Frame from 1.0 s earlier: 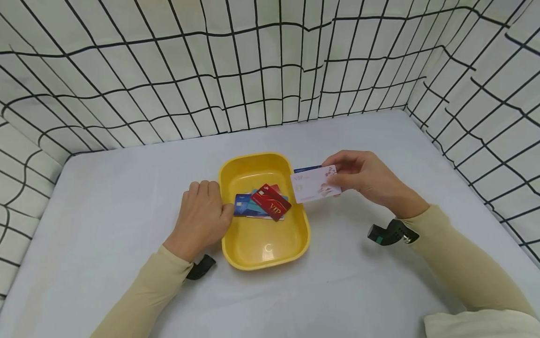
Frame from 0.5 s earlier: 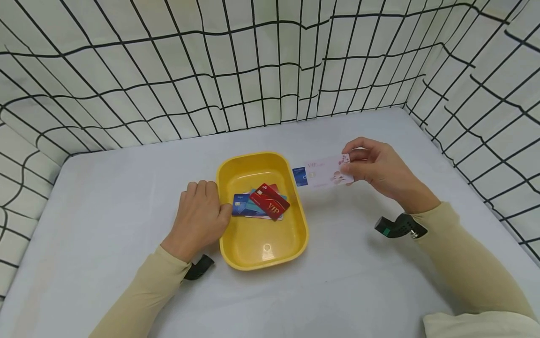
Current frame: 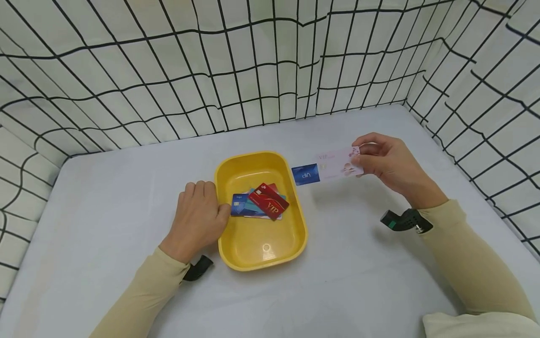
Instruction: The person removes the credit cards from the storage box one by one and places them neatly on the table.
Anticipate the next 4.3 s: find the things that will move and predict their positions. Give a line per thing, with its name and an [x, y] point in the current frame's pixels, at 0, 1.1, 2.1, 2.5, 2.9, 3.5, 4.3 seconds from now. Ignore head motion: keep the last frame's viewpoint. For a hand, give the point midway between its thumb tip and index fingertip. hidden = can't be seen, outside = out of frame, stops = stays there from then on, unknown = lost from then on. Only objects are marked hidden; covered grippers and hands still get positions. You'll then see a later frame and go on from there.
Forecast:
pale pink floral card: [340, 163] [358, 154] [368, 151] [371, 151] [372, 152] [374, 154] [373, 159]
right hand: [340, 154] [356, 141] [368, 141] [371, 142] [371, 143] [371, 145] [369, 148]

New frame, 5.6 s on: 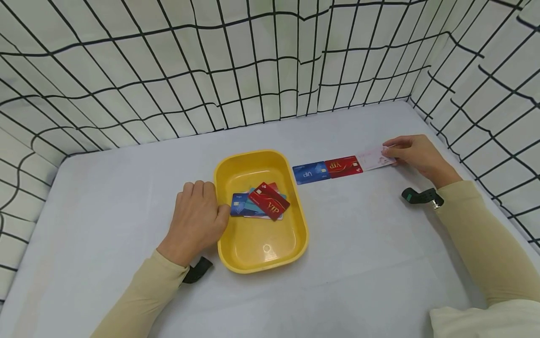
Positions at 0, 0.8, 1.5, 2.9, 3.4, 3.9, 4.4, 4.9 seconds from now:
right hand: [370, 148] [374, 145] [364, 143] [326, 151] [310, 162] [292, 172] [276, 178] [262, 185]

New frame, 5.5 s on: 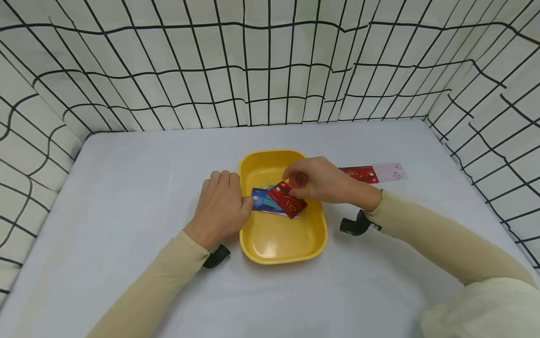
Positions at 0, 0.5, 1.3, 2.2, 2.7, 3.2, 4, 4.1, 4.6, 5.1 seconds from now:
red VIP card: [287, 199] [287, 200] [287, 201] [287, 203] [286, 204] [287, 206] [290, 206] stops
right hand: [277, 187] [271, 188] [264, 191] [263, 192] [264, 193] [265, 192] [269, 193] stops

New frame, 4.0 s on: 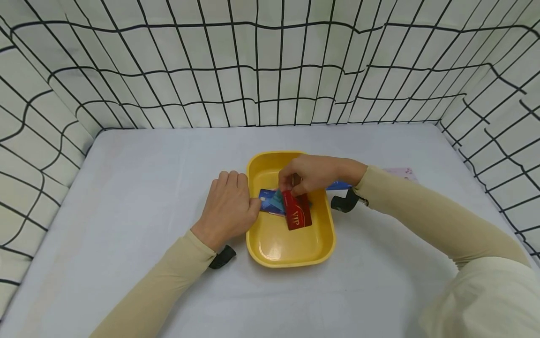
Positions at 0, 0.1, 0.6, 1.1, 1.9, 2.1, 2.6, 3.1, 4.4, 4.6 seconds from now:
red VIP card: [297, 208] [296, 208] [296, 210] [297, 212] [297, 213] [298, 215] [301, 216] [302, 216] [307, 203] [310, 200]
right hand: [276, 194] [277, 194] [279, 195] [278, 196] [284, 197] [286, 197] [290, 197] [297, 196] [309, 186] [312, 183]

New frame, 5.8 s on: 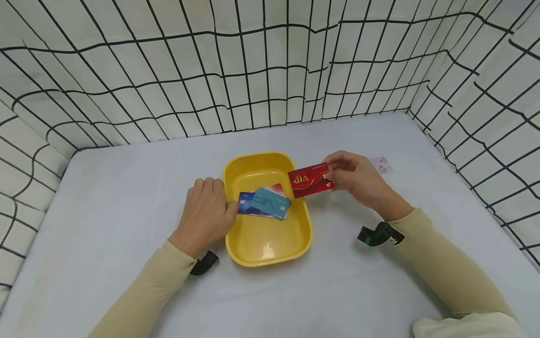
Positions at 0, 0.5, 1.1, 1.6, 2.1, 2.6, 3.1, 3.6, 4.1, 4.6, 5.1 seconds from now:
red VIP card: [311, 180] [318, 180] [322, 179] [323, 182] [323, 186] [323, 189] [324, 192] [324, 193] [323, 194] [322, 194] [319, 197]
right hand: [312, 168] [319, 168] [323, 169] [322, 173] [323, 176] [323, 179] [323, 181] stops

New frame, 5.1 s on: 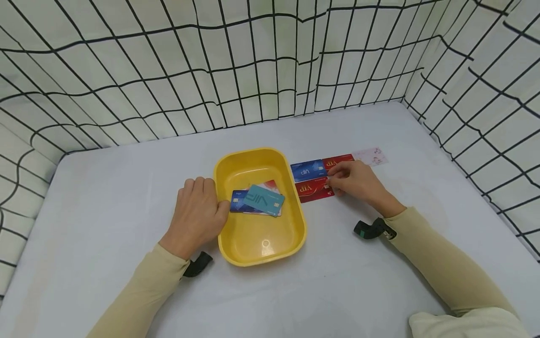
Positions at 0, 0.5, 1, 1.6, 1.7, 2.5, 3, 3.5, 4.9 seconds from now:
right hand: [317, 179] [315, 177] [307, 171] [294, 168] [292, 167] [263, 177] [253, 189] [246, 196] [243, 202]

